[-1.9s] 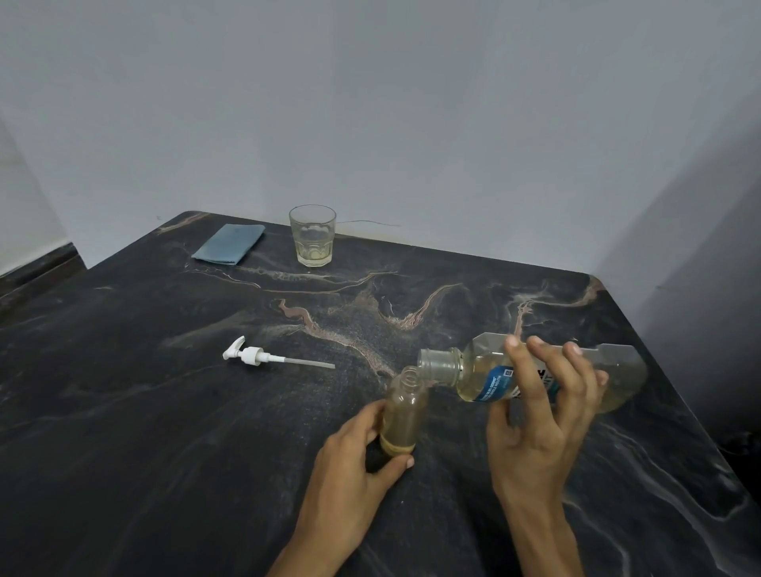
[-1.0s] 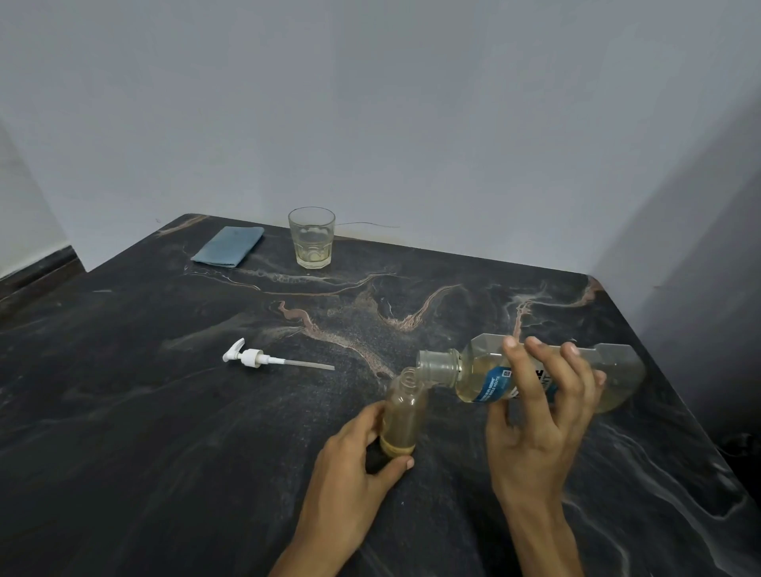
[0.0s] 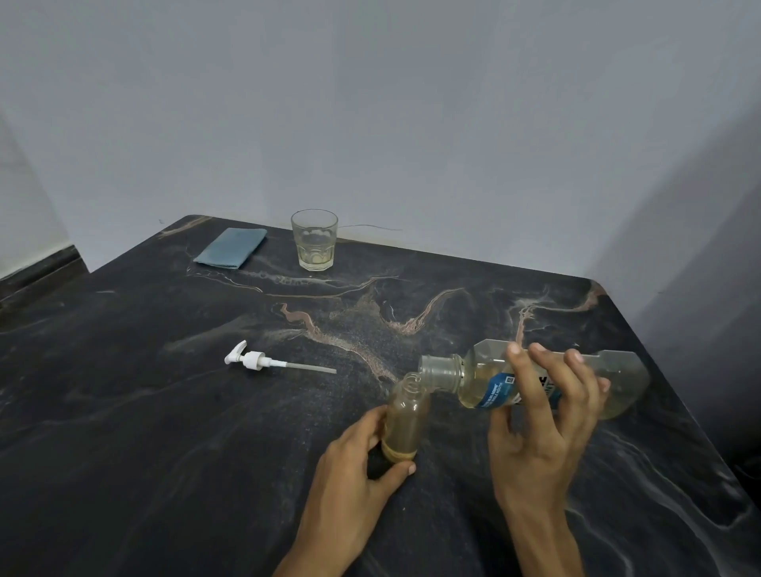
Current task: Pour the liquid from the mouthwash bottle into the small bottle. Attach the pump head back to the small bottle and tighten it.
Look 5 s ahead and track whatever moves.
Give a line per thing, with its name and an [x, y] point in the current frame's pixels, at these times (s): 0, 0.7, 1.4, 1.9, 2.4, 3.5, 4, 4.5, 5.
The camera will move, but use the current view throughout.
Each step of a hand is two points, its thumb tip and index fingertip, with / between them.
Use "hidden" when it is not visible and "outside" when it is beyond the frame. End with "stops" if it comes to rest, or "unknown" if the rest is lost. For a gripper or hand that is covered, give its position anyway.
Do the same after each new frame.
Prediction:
Listerine mouthwash bottle: [531, 377] [528, 377] [532, 377] [521, 379] [525, 397] [511, 405] stops
small clear bottle: [405, 420] [406, 420] [405, 419] [405, 420] [406, 417] [325, 373] [236, 377] stops
white pump head with tube: [254, 360] [254, 360] [254, 360] [254, 360] [254, 360] [254, 360] [254, 360] [242, 350] [272, 310]
left hand: [414, 466]/[403, 412] [415, 468]/[405, 411] [415, 467]/[403, 412] [415, 466]/[403, 410] [415, 469]/[407, 419] [353, 409]/[331, 375] [260, 409]/[242, 372] [257, 420]/[240, 382] [246, 420]/[211, 374]
right hand: [499, 391]/[519, 339] [499, 390]/[518, 338] [500, 394]/[520, 337] [483, 391]/[520, 342] [477, 379]/[564, 352] [495, 419]/[547, 403] [332, 356]/[326, 356] [257, 361]/[252, 351] [276, 320]/[266, 303]

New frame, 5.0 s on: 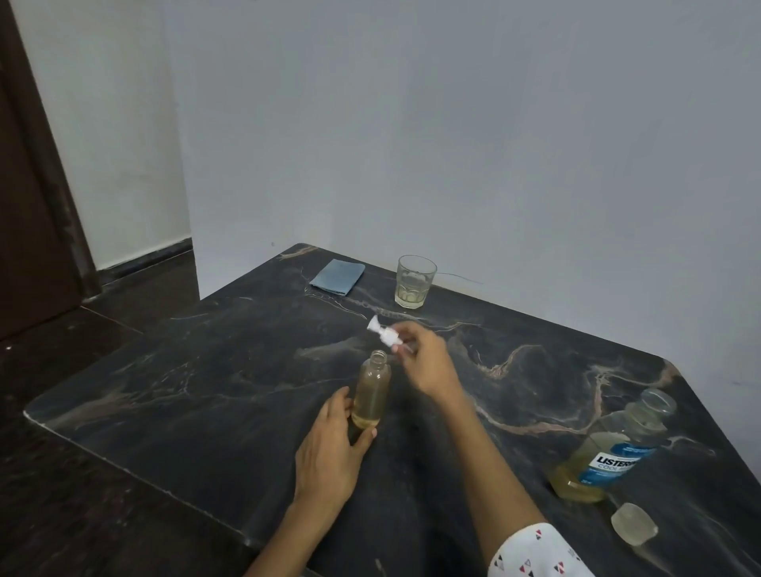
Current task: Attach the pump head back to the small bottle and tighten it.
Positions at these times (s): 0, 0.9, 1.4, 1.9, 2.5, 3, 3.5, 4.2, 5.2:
small clear bottle: [371, 391] [370, 394] [369, 390] [373, 390] [369, 390] [372, 390] [370, 391] [370, 391] [414, 400]
white pump head with tube: [389, 337] [390, 319] [382, 350] [381, 351] [380, 350] [380, 353] [380, 352] [381, 352] [421, 344]
left hand: [376, 424]/[349, 381] [352, 424]/[333, 397] [383, 414]/[368, 362] [383, 414]/[375, 373] [387, 412]/[379, 370] [386, 413]/[378, 371] [388, 412]/[377, 371] [384, 413]/[377, 376] [407, 411]/[406, 358]
right hand: [397, 346]/[390, 331] [376, 334]/[392, 308] [369, 366]/[382, 339] [388, 353]/[378, 337] [381, 354]/[374, 335] [387, 362]/[386, 339] [378, 357]/[389, 326] [373, 353]/[377, 345] [394, 369]/[399, 356]

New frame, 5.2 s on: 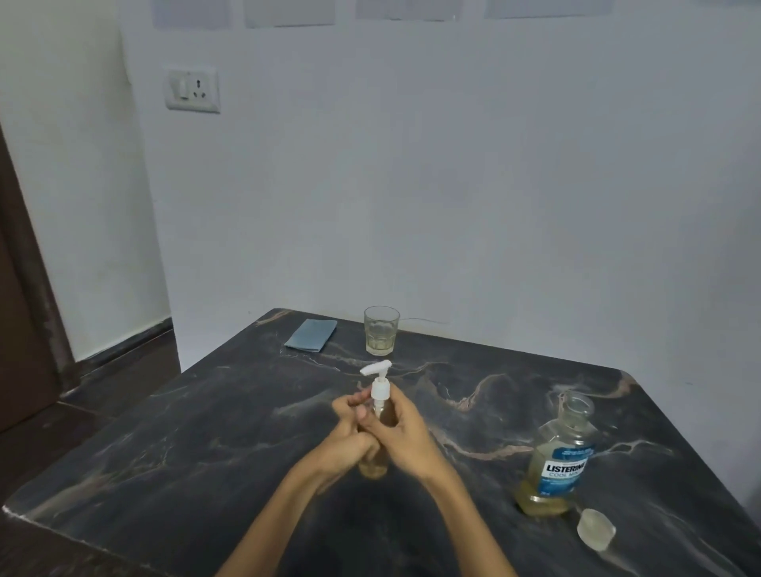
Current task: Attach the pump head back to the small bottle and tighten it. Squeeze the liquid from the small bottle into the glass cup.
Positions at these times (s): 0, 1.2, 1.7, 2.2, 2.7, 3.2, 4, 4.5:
small clear bottle: [377, 438] hidden hidden [384, 430] [386, 446] [380, 465] stops
white pump head with tube: [380, 385] hidden hidden [388, 389] [385, 392] [361, 409] [355, 410] [354, 413]
clear glass cup: [380, 330] hidden hidden [309, 438] stops

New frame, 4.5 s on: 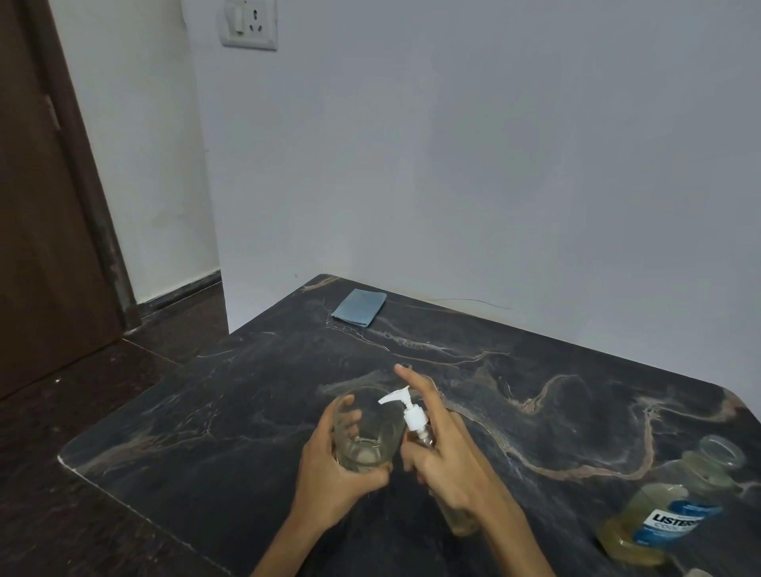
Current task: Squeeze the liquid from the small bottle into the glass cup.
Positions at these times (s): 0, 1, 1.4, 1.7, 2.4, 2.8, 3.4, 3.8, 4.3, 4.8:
small clear bottle: [442, 479] [437, 479] [436, 480] [438, 479] [437, 479] [437, 477] [437, 480] [442, 469] [454, 463] [456, 467]
white pump head with tube: [415, 414] [413, 415] [414, 416] [413, 414] [413, 414] [414, 414] [415, 415] [439, 406] [467, 412] [467, 412]
right hand: [411, 452]/[390, 369] [406, 449]/[384, 387] [408, 451]/[391, 395] [407, 445]/[386, 387] [405, 446]/[389, 389] [408, 444]/[393, 400] [407, 447]/[391, 397] [420, 434]/[437, 364] [446, 437]/[474, 379] [442, 451]/[455, 404]

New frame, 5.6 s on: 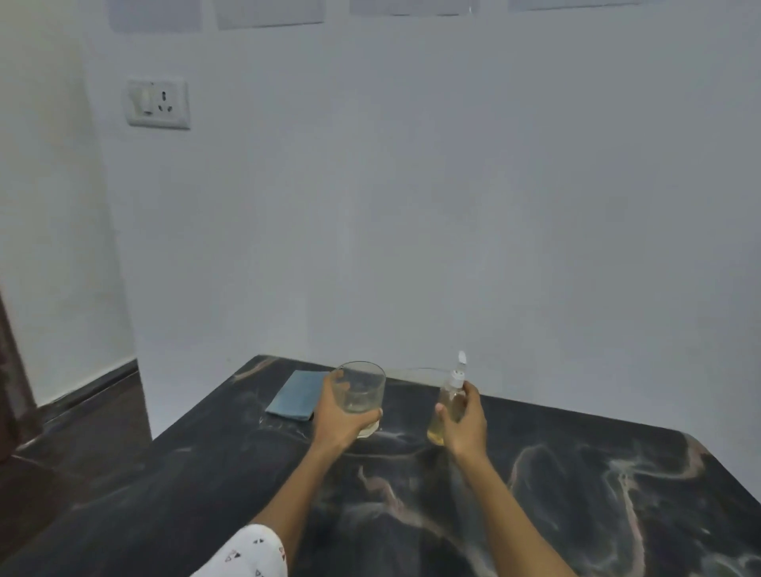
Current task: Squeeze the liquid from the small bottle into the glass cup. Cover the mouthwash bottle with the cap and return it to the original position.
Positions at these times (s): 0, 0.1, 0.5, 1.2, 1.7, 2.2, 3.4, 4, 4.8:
small clear bottle: [446, 415] [445, 405] [439, 399] stops
white pump head with tube: [458, 376] [455, 367] [446, 365] stops
clear glass cup: [359, 397] [366, 388] [382, 385] stops
left hand: [383, 415]/[346, 374] [388, 403]/[352, 364] [402, 399]/[367, 365] [396, 400]/[361, 363] [380, 414]/[327, 375] [396, 432]/[340, 375] outside outside outside
right hand: [440, 406]/[456, 382] [441, 395]/[454, 371] [434, 392]/[448, 369] [434, 397]/[442, 366] [437, 416]/[477, 384] [427, 468]/[476, 396] outside outside outside/[690, 575]

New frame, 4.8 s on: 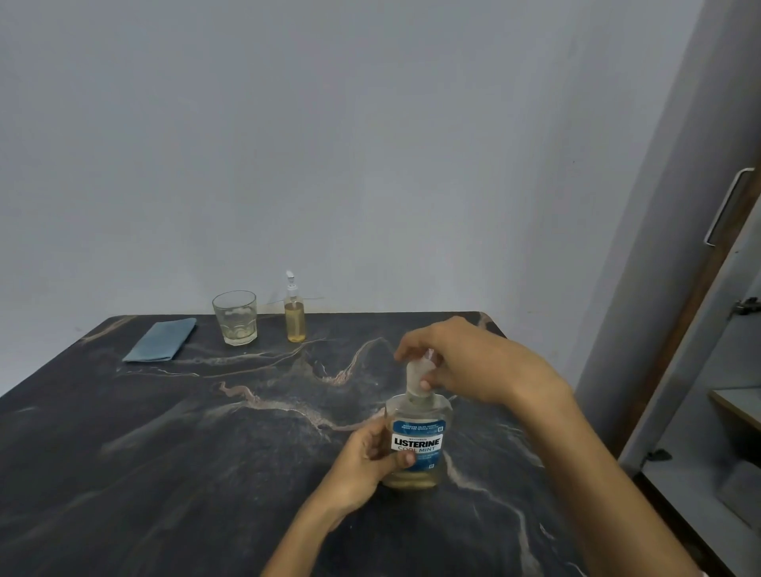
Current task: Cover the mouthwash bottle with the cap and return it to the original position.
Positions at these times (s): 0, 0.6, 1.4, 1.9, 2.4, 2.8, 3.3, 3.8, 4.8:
Listerine mouthwash bottle: [416, 439] [417, 439] [416, 437] [416, 439] [415, 434] [400, 344] [376, 311] [368, 305] [359, 306]
translucent mouthwash cap: [420, 375] [421, 378] [422, 380] [423, 380] [420, 376] [403, 293] [380, 275] [370, 271] [361, 269]
left hand: [421, 456]/[413, 425] [415, 459]/[413, 425] [418, 459]/[413, 422] [418, 490]/[378, 422] [422, 494]/[378, 437] [406, 386]/[388, 349] [372, 349]/[357, 316] [369, 343]/[351, 312] [270, 367]/[267, 334]
right hand: [420, 378]/[390, 358] [414, 382]/[392, 359] [452, 434]/[440, 417] [434, 493]/[436, 448] [441, 501]/[435, 438] [426, 403]/[420, 351] [391, 353]/[392, 321] [386, 350]/[385, 314] [313, 378]/[333, 330]

